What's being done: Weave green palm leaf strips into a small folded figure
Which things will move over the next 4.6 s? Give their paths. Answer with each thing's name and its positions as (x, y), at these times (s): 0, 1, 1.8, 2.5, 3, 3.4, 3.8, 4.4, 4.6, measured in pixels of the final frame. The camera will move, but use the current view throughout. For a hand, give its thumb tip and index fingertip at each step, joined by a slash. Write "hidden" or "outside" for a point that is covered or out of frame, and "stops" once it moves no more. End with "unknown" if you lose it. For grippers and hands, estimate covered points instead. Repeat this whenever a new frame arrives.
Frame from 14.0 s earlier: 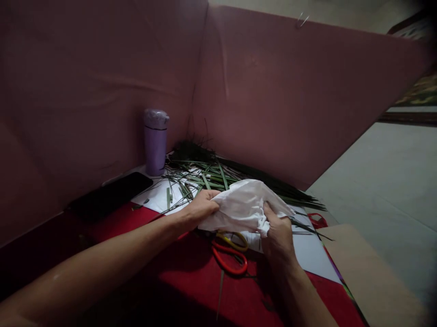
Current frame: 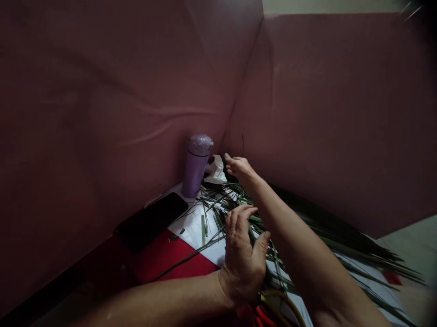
large white tissue: (216, 171) (222, 171) (210, 207) (186, 174) (186, 181) (187, 172) (184, 177) (180, 184) (180, 184)
green palm leaf strip: (321, 264) (321, 264) (321, 264) (321, 264) (321, 264) (321, 264) (321, 264) (321, 264) (300, 242)
left hand: (264, 233)/(259, 210) (231, 188)/(230, 187) (200, 197)/(208, 195) (180, 184)/(185, 174) (184, 191)/(182, 191) (195, 198)/(199, 192) unknown
right hand: (225, 156)/(227, 159) (317, 269)/(310, 265) (313, 271)/(307, 267) (312, 270)/(307, 267) (313, 270)/(307, 267) (311, 269)/(305, 267) (311, 270)/(305, 267) (305, 274)/(295, 270) (305, 273)/(294, 268)

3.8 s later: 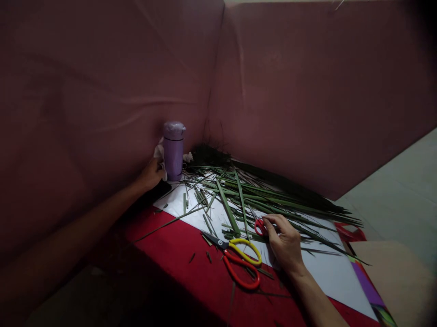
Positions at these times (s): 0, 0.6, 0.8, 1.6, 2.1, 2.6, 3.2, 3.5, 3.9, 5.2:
green palm leaf strip: (241, 197) (241, 197) (242, 193) (240, 179) (233, 177) (238, 170) (246, 177) stops
right hand: (266, 221)/(263, 220) (261, 224)/(255, 223) (262, 224)/(254, 222) (265, 227)/(263, 224) (258, 227)/(259, 219) (255, 224)/(259, 218) (255, 226)/(258, 219) (257, 225)/(261, 216) (258, 224)/(264, 218) (256, 227)/(262, 218)

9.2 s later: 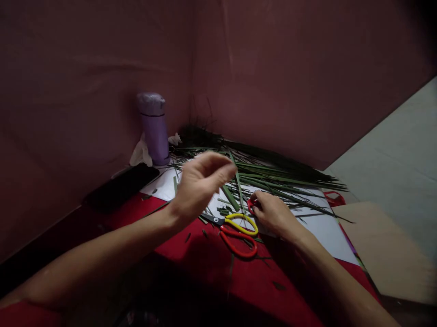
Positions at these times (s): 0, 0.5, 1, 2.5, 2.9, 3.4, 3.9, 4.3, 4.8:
green palm leaf strip: (238, 183) (240, 177) (237, 172) (229, 157) (226, 167) (225, 165) (235, 151) (236, 149) (233, 156)
left hand: (229, 171)/(228, 167) (244, 203)/(245, 209) (246, 193)/(245, 196) (241, 184)/(239, 188) (234, 181)/(234, 184) (233, 181)/(233, 184) (245, 190)/(242, 192) (248, 193)/(244, 197) (243, 191)/(241, 193)
right hand: (255, 206)/(252, 204) (251, 207)/(251, 202) (252, 206)/(245, 194) (247, 213)/(250, 201) (249, 214)/(250, 203) (249, 214)/(250, 203) (247, 214)/(249, 203) (248, 213)/(251, 199) (245, 213)/(249, 204)

